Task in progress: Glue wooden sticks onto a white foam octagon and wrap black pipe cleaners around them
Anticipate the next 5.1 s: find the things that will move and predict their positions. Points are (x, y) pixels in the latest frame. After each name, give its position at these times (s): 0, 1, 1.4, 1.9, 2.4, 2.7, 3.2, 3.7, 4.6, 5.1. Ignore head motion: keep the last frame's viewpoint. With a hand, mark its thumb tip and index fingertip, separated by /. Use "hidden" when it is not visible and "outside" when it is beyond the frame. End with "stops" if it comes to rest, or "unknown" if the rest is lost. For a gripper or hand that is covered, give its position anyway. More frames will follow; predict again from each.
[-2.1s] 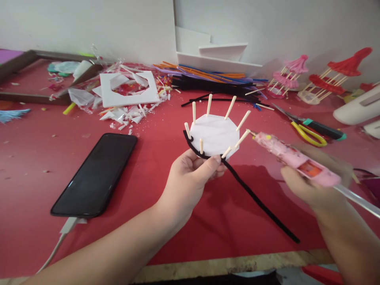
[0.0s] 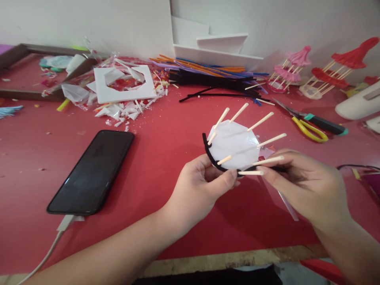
white foam octagon with wooden sticks: (234, 146) (241, 148) (247, 141) (240, 139) (237, 139) (241, 138) (238, 138) (237, 138) (235, 143) (235, 145)
black pipe cleaner: (237, 173) (242, 177) (241, 171) (234, 167) (230, 167) (229, 168) (233, 164) (229, 167) (228, 170) (226, 169)
left hand: (243, 172)/(238, 164) (247, 174)/(244, 167) (251, 174)/(247, 162) (245, 172)/(242, 162) (242, 171)/(240, 160) (245, 173)/(246, 164) (249, 172)/(244, 169) (250, 173)/(245, 162) (248, 175)/(237, 155) (247, 172)/(241, 157)
right hand: (261, 169)/(261, 168) (260, 170)/(265, 178) (256, 170)/(261, 181) (250, 174)/(251, 182) (248, 169)/(255, 171) (249, 172)/(248, 176) (249, 166)/(252, 176) (248, 169)/(251, 177) (250, 174)/(246, 172) (250, 176)/(246, 173)

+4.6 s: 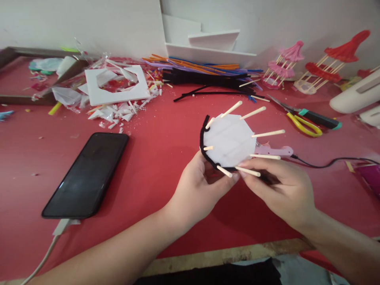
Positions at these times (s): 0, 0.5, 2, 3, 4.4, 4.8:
white foam octagon with wooden sticks: (229, 141) (229, 143) (229, 141) (235, 137) (232, 141) (241, 141)
black pipe cleaner: (223, 169) (221, 167) (217, 166) (216, 166) (223, 170) (226, 175)
left hand: (242, 173)/(232, 153) (241, 170)/(235, 155) (239, 176)/(232, 157) (233, 172)/(224, 158) (235, 175)/(235, 162) (239, 178)/(236, 162)
right hand: (245, 172)/(241, 169) (245, 173)/(241, 171) (241, 195)/(238, 195) (235, 180)/(237, 176) (239, 170)/(249, 178) (246, 173)/(260, 181)

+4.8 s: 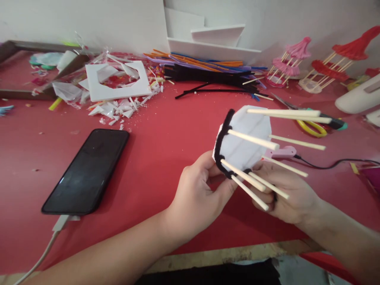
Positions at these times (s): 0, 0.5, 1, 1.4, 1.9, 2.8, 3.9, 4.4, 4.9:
white foam octagon with wooden sticks: (244, 140) (230, 139) (238, 145) (240, 139) (241, 140) (233, 142) (233, 132) (224, 122) (226, 130)
black pipe cleaner: (228, 174) (221, 165) (225, 164) (223, 164) (223, 165) (219, 166) (221, 156) (212, 149) (213, 155)
left hand: (241, 177)/(239, 161) (242, 168)/(236, 153) (238, 166)/(226, 152) (243, 170)/(234, 153) (244, 171)/(230, 154) (241, 170)/(231, 159) (237, 162)/(232, 151) (222, 153)/(217, 155) (229, 157)/(227, 154)
right hand: (249, 172)/(262, 181) (250, 172)/(252, 172) (254, 170)/(246, 169) (256, 172)/(247, 173) (255, 176)/(240, 173) (258, 166)/(260, 164) (249, 163)/(246, 156) (238, 151)/(232, 149) (241, 157)/(233, 158)

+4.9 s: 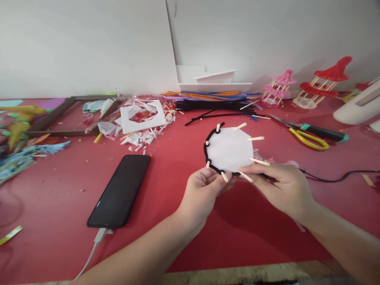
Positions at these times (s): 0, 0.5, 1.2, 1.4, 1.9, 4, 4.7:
white foam octagon with wooden sticks: (230, 150) (228, 153) (226, 151) (227, 151) (226, 152) (211, 144) (211, 145)
black pipe cleaner: (221, 172) (219, 174) (217, 170) (218, 171) (218, 174) (208, 164) (208, 165)
pink hot glue gun: (264, 160) (264, 160) (264, 160) (264, 160) (264, 160) (274, 179) hidden
left hand: (234, 173)/(233, 170) (234, 175)/(234, 170) (229, 171)/(225, 163) (231, 171)/(227, 165) (233, 176)/(227, 172) (218, 163)/(215, 158) (220, 163)/(218, 159)
right hand: (245, 173)/(238, 174) (243, 174)/(237, 174) (248, 165)/(242, 166) (251, 163)/(246, 163) (251, 165)/(246, 164) (270, 179)/(269, 180) unknown

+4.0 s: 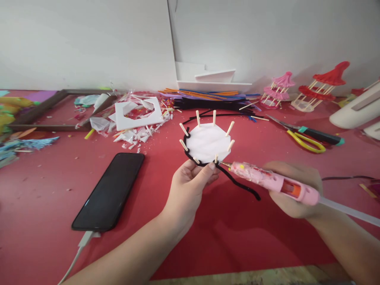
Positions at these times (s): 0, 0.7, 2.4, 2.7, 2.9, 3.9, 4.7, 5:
pink hot glue gun: (273, 181) hidden hidden hidden hidden (274, 164) (255, 161) (255, 161)

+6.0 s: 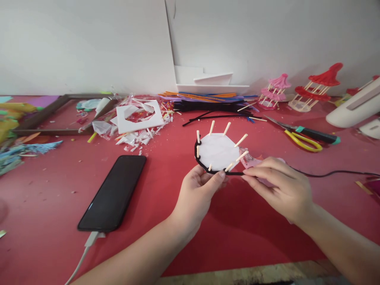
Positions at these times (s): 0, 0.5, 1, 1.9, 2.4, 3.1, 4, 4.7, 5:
white foam octagon with wooden sticks: (218, 152) (218, 155) (217, 155) (216, 155) (216, 156) (220, 155) (227, 157) (233, 155) (235, 155)
left hand: (228, 172)/(223, 167) (225, 173)/(220, 170) (223, 173)/(220, 170) (225, 173)/(220, 168) (225, 174)/(221, 169) (227, 176)/(222, 170) (233, 179)/(227, 169) (239, 182)/(233, 168) (239, 185)/(237, 171)
right hand: (249, 176)/(245, 176) (247, 176)/(245, 175) (246, 175)/(243, 174) (246, 175)/(244, 175) (247, 174)/(245, 174) (247, 173)/(250, 176) (247, 172)/(247, 169) (248, 181)/(249, 185) (247, 183)/(246, 188)

